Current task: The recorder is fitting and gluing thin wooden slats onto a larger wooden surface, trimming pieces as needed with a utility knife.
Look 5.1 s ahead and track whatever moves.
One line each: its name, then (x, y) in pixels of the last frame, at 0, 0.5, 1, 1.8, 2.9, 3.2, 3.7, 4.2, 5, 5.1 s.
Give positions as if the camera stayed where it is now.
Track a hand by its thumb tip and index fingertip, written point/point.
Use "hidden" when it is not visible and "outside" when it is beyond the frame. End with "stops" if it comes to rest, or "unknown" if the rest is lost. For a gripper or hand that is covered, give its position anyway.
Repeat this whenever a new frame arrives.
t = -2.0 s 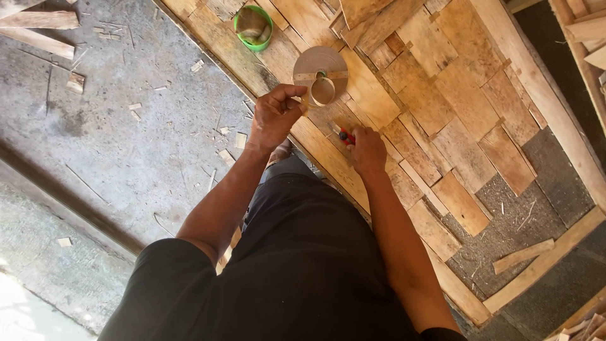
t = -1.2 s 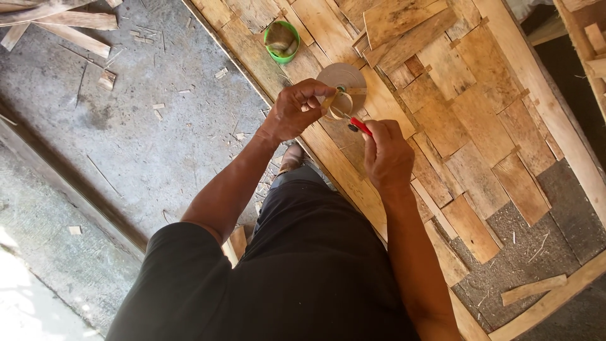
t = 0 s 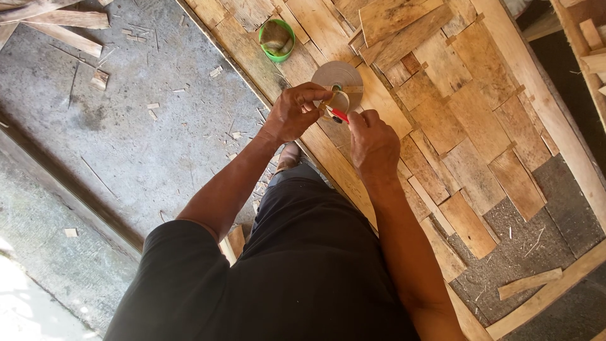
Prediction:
red utility knife: (339, 116) (377, 147) (447, 253) (461, 281) stops
short strip of brown tape: (322, 105) (317, 107) (350, 133) (394, 175) (438, 203) (448, 199) (437, 183) (423, 182) (420, 173) (418, 172)
left hand: (323, 111)/(332, 94) (320, 110)/(327, 89) (347, 137)/(350, 106) (398, 155)/(401, 144) (448, 201)/(448, 183) (431, 204)/(431, 186) (401, 204)/(410, 192) (399, 203)/(415, 187) stops
right hand: (351, 125)/(352, 115) (379, 155)/(382, 149) (453, 253)/(459, 250) (466, 279)/(473, 283) (433, 204)/(433, 204) (450, 195)/(449, 196) (443, 176)/(442, 178) (438, 178)/(436, 179) (428, 170)/(428, 171) (422, 170)/(423, 170)

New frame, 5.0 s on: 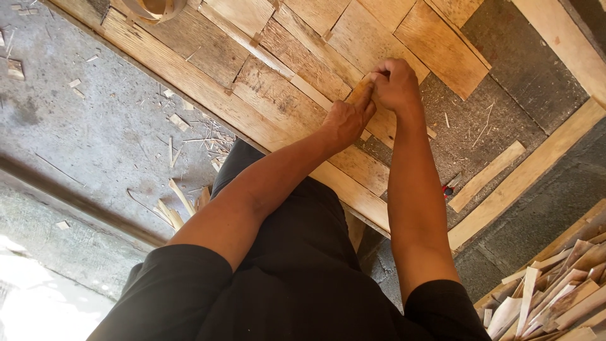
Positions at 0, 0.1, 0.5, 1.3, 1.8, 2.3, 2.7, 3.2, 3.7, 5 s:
short strip of brown tape: (367, 81) (366, 80) (364, 79) (362, 80) (360, 79) (363, 78) (364, 77) (366, 77) (401, 86) (346, 144)
left hand: (353, 121)/(367, 101) (354, 121)/(367, 100) (350, 121)/(368, 99) (351, 122)/(368, 97) (352, 121)/(370, 95) (350, 121)/(367, 99) (350, 121)/(366, 101) (353, 125)/(367, 99) (357, 106)/(375, 80) (351, 107)/(350, 92)
right hand: (374, 74)/(377, 74) (370, 75)/(371, 75) (367, 74)/(369, 74) (363, 76)/(370, 75) (362, 76)/(370, 75) (365, 74)/(376, 67) (365, 68)/(377, 66) (358, 80)/(377, 66) (399, 83)/(399, 80) (349, 149)/(352, 147)

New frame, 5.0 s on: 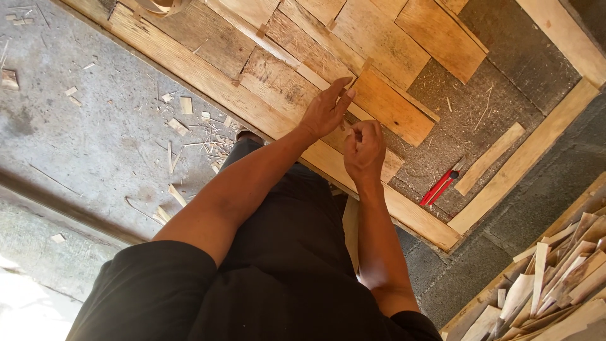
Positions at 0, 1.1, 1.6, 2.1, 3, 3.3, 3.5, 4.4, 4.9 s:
short strip of brown tape: (347, 127) (373, 117) (345, 64) (344, 56) (345, 54) (365, 70) (367, 70) (348, 79) (350, 77)
left hand: (353, 91)/(350, 79) (318, 79)/(328, 57) (317, 79)/(328, 54) (324, 77)/(330, 53) (323, 81)/(331, 56) (327, 78)/(333, 51) (333, 78)/(334, 47) (329, 78)/(329, 50) (327, 80)/(331, 46)
right hand: (351, 132)/(354, 130) (362, 117)/(378, 99) (348, 78)/(351, 51) (346, 80)/(347, 52) (349, 88)/(347, 52) (368, 71)/(375, 51) (366, 65)/(366, 62) (355, 76)/(355, 76) (359, 71)/(356, 73)

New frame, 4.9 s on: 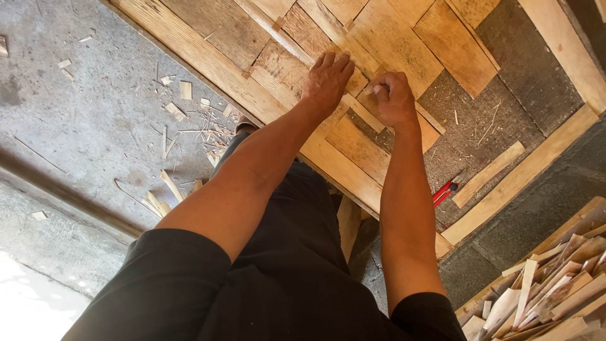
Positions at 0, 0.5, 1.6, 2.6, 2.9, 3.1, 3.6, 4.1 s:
short strip of brown tape: (367, 92) (365, 95) (359, 96) stops
right hand: (376, 88)/(373, 89) (369, 95)/(371, 94) (360, 96)/(364, 95) stops

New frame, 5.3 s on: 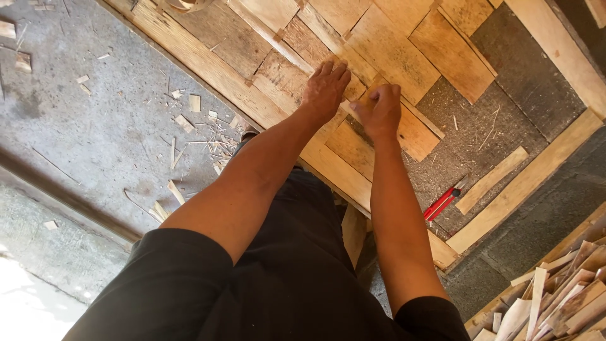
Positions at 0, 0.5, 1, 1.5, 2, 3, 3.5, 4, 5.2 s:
left hand: (340, 100)/(347, 70) (334, 102)/(344, 71) (339, 101)/(344, 74) (334, 102)/(344, 81) (252, 148)/(256, 122) (249, 146)/(253, 120) (258, 137)/(245, 109) (249, 147)/(229, 123) (244, 157)/(237, 161)
right hand: (354, 103)/(374, 97) (356, 95)/(373, 97) (366, 102)/(376, 98) (352, 207)/(360, 204) (327, 220)/(333, 215) (341, 218)/(342, 214) (407, 178)/(426, 166) (401, 124)/(429, 108) (424, 139)/(457, 126)

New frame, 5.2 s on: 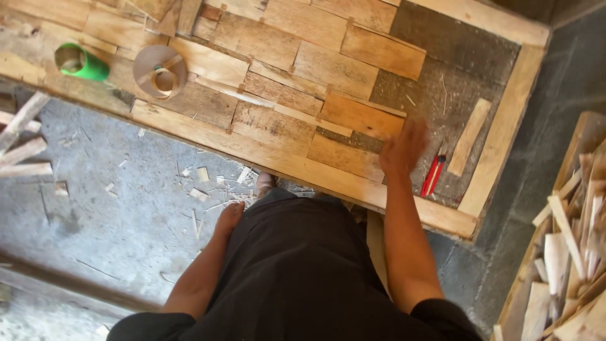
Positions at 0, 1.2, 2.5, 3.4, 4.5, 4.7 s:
red utility knife: (434, 173) (432, 171) (408, 184) (408, 183) (422, 168) (413, 155)
wide pale wood veneer sheet: hidden hidden outside outside (288, 43) (330, 103)
left hand: (243, 202)/(239, 207) (203, 108)/(204, 121) outside/(157, 2) outside (236, 63)/(233, 49) (283, 94)/(283, 84)
right hand: (389, 139)/(412, 119) (420, 176)/(438, 179) (395, 190)/(412, 191) (395, 192)/(412, 191) (402, 166)/(402, 162) (395, 151)/(402, 144)

